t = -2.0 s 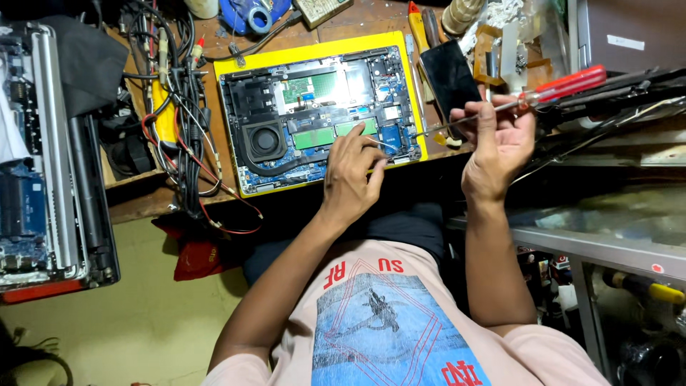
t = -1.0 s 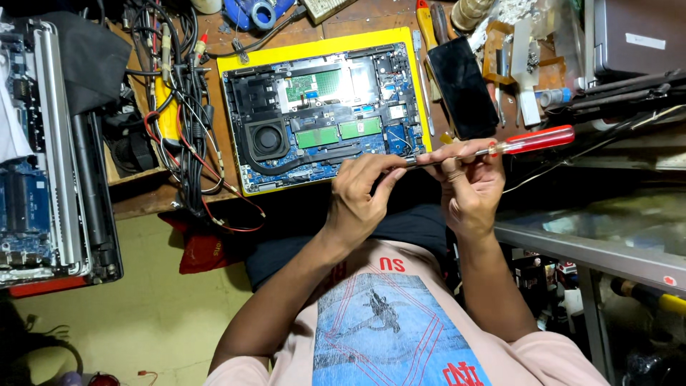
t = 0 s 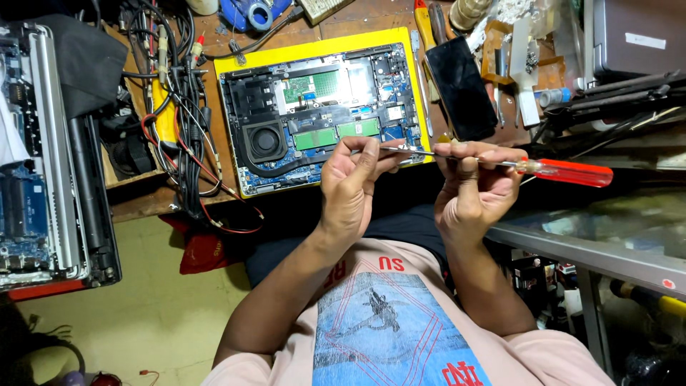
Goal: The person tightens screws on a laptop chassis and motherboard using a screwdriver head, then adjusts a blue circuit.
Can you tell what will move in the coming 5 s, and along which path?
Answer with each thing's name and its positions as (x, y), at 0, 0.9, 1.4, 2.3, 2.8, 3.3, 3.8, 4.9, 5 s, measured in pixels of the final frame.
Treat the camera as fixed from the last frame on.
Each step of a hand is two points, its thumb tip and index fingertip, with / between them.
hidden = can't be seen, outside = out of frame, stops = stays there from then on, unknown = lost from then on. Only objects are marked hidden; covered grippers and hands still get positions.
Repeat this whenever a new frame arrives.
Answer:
red-handled screwdriver: (512, 165) (542, 148) (467, 142) (437, 145) (446, 146) (437, 157) (446, 152) (453, 174) (449, 178)
thin white laptop wire: (397, 140) (397, 140) (370, 153) (374, 156) (374, 153) (374, 149) (374, 146) (366, 132) (366, 131)
left hand: (374, 142)/(376, 142) (405, 175)/(393, 152) (387, 166)/(382, 167) (385, 166)/(384, 167) (371, 167)/(387, 151) (392, 165)/(394, 158) (383, 161)/(379, 162) (391, 146)/(381, 155) (386, 140)/(380, 154)
right hand: (473, 153)/(489, 159) (493, 129)/(508, 138) (425, 143)/(437, 146) (403, 152)/(401, 149) (408, 151)/(412, 153) (407, 151)/(400, 142) (411, 155)/(409, 150) (414, 169)/(402, 172) (414, 173)/(402, 176)

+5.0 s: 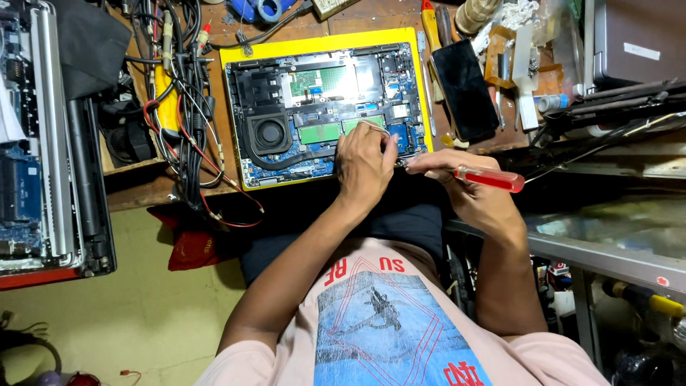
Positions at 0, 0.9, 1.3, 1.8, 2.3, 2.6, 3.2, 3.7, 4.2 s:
red-handled screwdriver: (459, 173) (450, 142) (451, 141) (445, 135) (435, 138) (456, 137) (452, 140) (459, 136) (455, 141)
thin white laptop wire: (375, 125) (379, 140) stops
left hand: (393, 135)/(386, 150) (390, 141)/(389, 139) stops
right hand: (424, 167)/(412, 170) (412, 139)/(412, 137) (411, 141)/(412, 136) (407, 145)/(420, 149) (410, 144)/(414, 148) (405, 143)/(412, 135) (408, 143)/(409, 137) (410, 140)/(427, 155) (410, 145)/(422, 154)

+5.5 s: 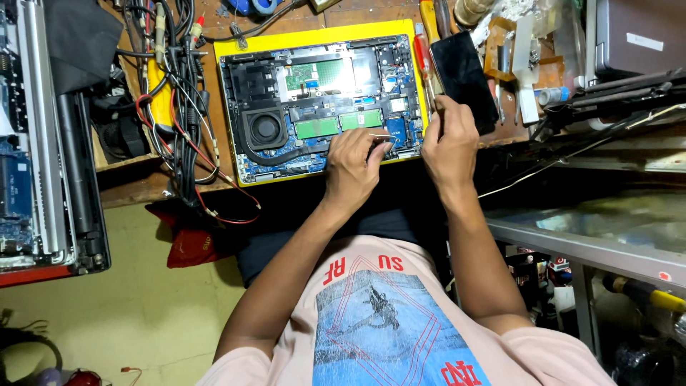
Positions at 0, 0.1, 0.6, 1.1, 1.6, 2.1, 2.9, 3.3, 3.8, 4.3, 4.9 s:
thin white laptop wire: (381, 136) (381, 136) (393, 139) (393, 152) (402, 148) (407, 152) (407, 148) hidden hidden hidden hidden
left hand: (391, 143)/(388, 137) (391, 147)/(387, 138) (382, 162)/(383, 156) (382, 162)/(382, 158) (384, 163)/(385, 155) (393, 166)/(395, 150) (399, 167)/(397, 150) stops
right hand: (439, 115)/(439, 96) (439, 116)/(435, 99) (388, 158)/(381, 134) (396, 151)/(395, 146) (405, 147)/(409, 142) (411, 151)/(417, 148) (410, 147)/(412, 143) (412, 152)/(403, 148) (418, 151)/(404, 151) (416, 155)/(405, 152) (419, 151)/(409, 148)

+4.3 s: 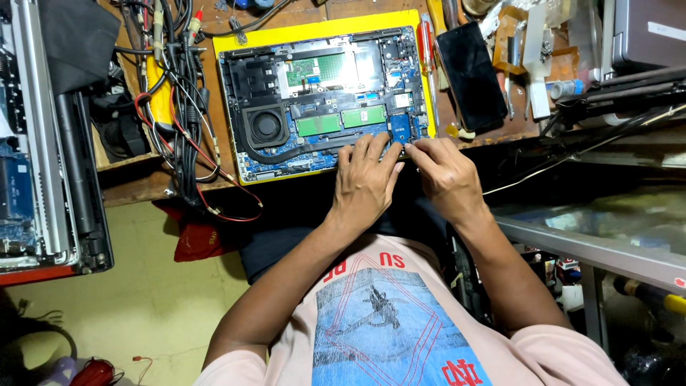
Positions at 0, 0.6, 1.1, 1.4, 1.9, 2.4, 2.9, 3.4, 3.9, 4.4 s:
right hand: (419, 153)/(408, 150) (423, 149)/(412, 146) (414, 138)/(413, 134) (411, 136)/(411, 132) (412, 128)/(413, 119) (419, 136)/(423, 133) (417, 129)/(416, 124) (415, 129)/(420, 127) stops

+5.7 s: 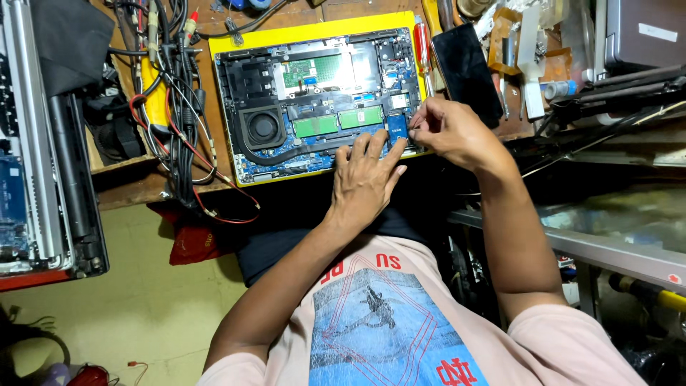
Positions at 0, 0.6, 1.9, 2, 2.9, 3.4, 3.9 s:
left hand: (404, 167)/(403, 142) (406, 166)/(407, 142) (406, 164)/(409, 138) (405, 165)/(409, 139) (410, 114)/(409, 112) (407, 116)/(408, 99) (414, 114)/(410, 113)
right hand: (412, 135)/(417, 127) (415, 134)/(415, 124) (407, 131)/(409, 127) (409, 135)/(411, 125) (411, 150)/(411, 136) stops

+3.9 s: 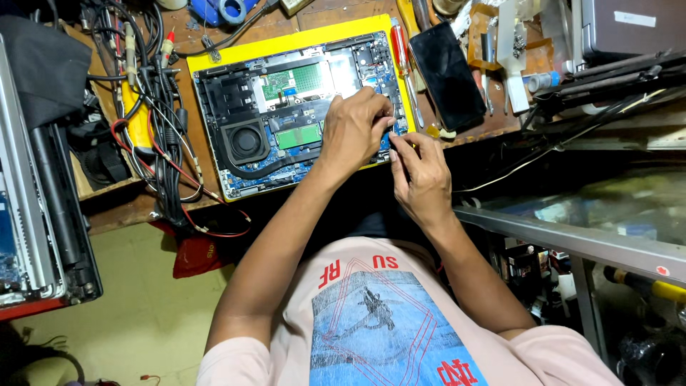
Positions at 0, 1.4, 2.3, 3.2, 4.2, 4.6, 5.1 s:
thin white laptop wire: (392, 127) (392, 124) (388, 117) (387, 114) (385, 108) (390, 104) (395, 106)
left hand: (394, 117)/(390, 117) (395, 117)/(387, 116) (381, 105)/(381, 107) (369, 121)/(386, 118) (376, 138)/(389, 128) stops
right hand: (393, 149)/(391, 134) (383, 148)/(391, 133) (379, 154)/(390, 126) (390, 118)/(392, 106) (386, 112)/(382, 95) (394, 108)/(390, 97) (399, 107)/(397, 98)

